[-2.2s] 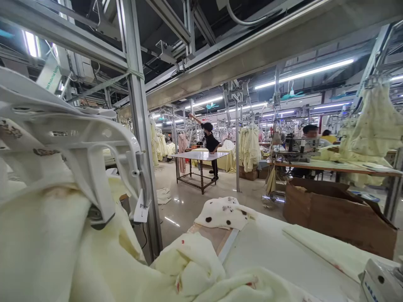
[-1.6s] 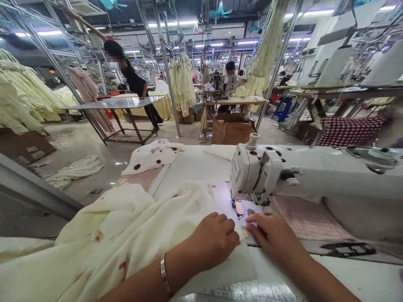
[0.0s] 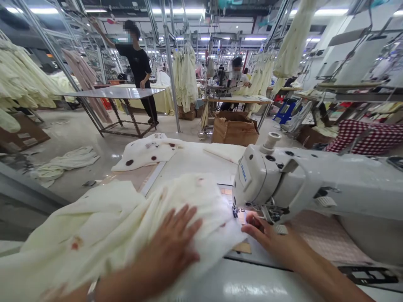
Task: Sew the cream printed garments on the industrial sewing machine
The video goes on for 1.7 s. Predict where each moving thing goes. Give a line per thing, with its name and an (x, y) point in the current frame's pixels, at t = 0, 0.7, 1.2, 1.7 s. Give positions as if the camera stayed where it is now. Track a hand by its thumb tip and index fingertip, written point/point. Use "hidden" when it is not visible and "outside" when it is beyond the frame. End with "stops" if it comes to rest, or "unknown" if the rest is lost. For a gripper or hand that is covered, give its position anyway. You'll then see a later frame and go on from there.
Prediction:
cream printed garment: (173, 222) (209, 260) (210, 260) (213, 258)
left hand: (204, 257)/(211, 230) (238, 254)/(236, 234) (238, 249)/(238, 232) (241, 238)/(232, 213)

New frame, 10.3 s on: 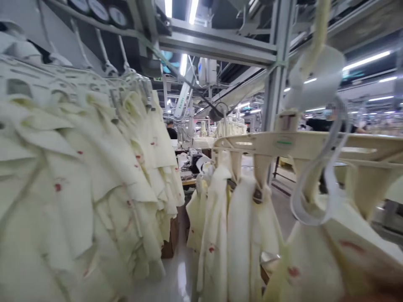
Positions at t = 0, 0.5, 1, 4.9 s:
cream printed garment: (334, 260) (334, 260) outside hidden

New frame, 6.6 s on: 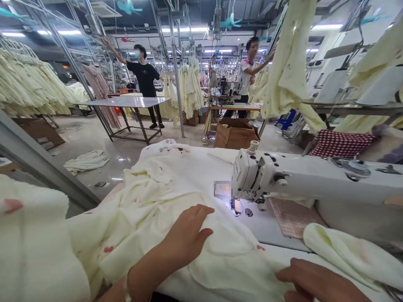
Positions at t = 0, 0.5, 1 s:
cream printed garment: (192, 239) (191, 241) (183, 237)
left hand: (209, 229)/(215, 213) (212, 227)/(218, 231) (192, 216)/(197, 218)

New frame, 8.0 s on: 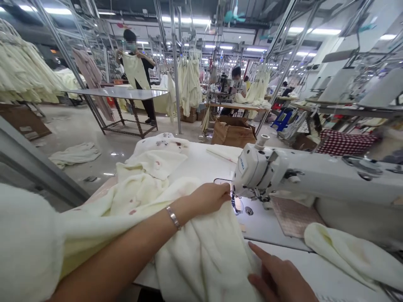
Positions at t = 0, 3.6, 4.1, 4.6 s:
cream printed garment: (192, 243) (181, 222) (183, 222) (190, 221)
left hand: (228, 193)/(227, 196) (241, 233)/(237, 211) (242, 228)/(238, 207) (240, 223)/(238, 214)

